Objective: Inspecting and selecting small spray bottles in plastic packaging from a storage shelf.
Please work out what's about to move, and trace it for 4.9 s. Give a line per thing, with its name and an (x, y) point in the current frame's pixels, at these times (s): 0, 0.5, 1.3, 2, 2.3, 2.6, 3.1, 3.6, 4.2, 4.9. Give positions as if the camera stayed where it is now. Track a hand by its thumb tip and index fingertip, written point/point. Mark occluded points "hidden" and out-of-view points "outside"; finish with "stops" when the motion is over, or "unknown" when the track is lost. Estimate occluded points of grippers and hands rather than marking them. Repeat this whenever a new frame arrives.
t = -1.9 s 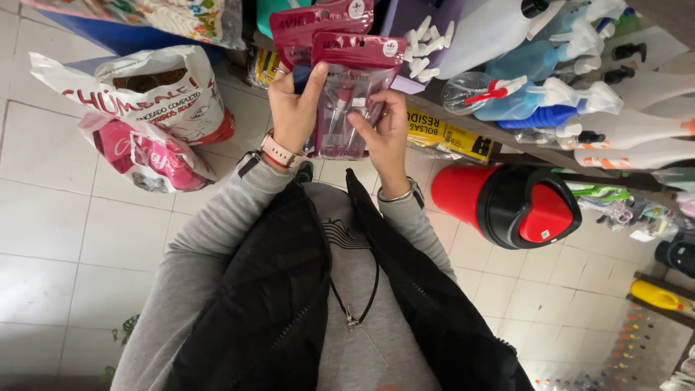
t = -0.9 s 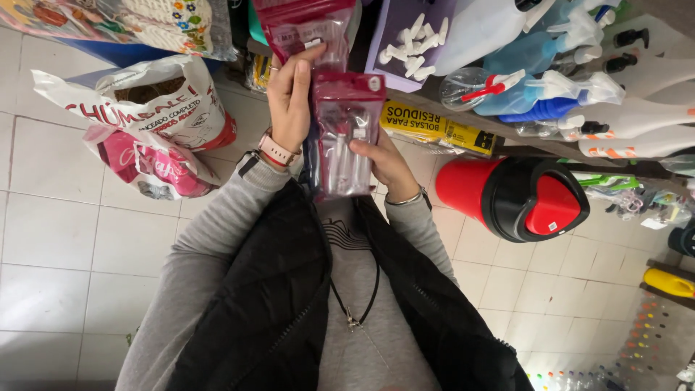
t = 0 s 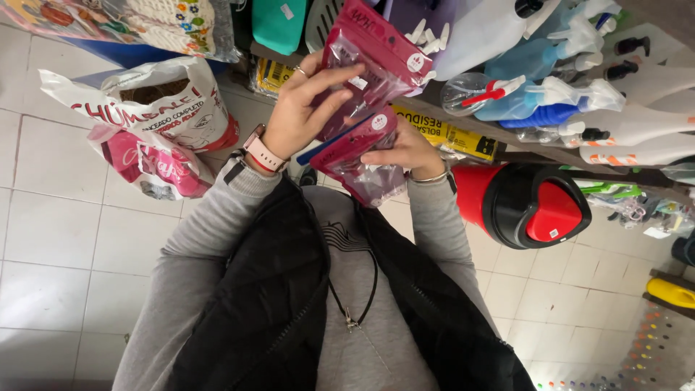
clear travel bottle pouch with magenta top: (367, 65) (370, 58) (373, 53) (376, 51) (372, 53) (368, 52) (365, 55) (365, 55) (365, 57) (355, 62)
bunch of magenta and blue bottle pouches: (361, 159) (352, 155) (351, 148) (349, 146) (349, 145) (346, 145) (343, 147) (343, 147) (346, 146) (341, 149)
left hand: (347, 94)/(353, 63) (333, 95)/(352, 70) (336, 85)/(354, 62) (341, 72)/(349, 57) (339, 82)/(350, 62) (342, 77)/(348, 60) (338, 85)/(342, 66) (338, 76)/(337, 65) (341, 80)/(344, 63) (334, 78)/(329, 65)
right hand: (366, 162)/(353, 118) (343, 154)/(338, 124) (341, 144)/(341, 120) (341, 140)/(342, 115) (340, 144)/(340, 118) (339, 145)/(339, 119) (336, 148)/(338, 123) stops

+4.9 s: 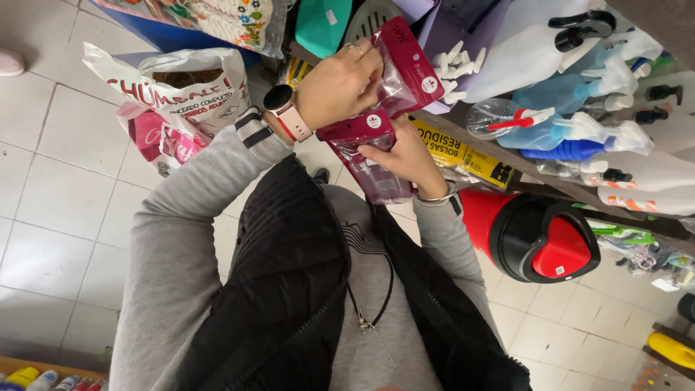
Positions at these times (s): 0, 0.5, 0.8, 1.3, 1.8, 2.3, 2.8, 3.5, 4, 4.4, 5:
left hand: (374, 86)/(372, 72) (378, 90)/(375, 81) (377, 90)/(374, 75) (374, 88)/(369, 77) (381, 94)/(378, 83) (377, 90)/(374, 82) (376, 88)/(373, 79) (374, 94)/(373, 86) (375, 91)/(373, 81) (378, 93)/(380, 81) (372, 105)/(384, 80)

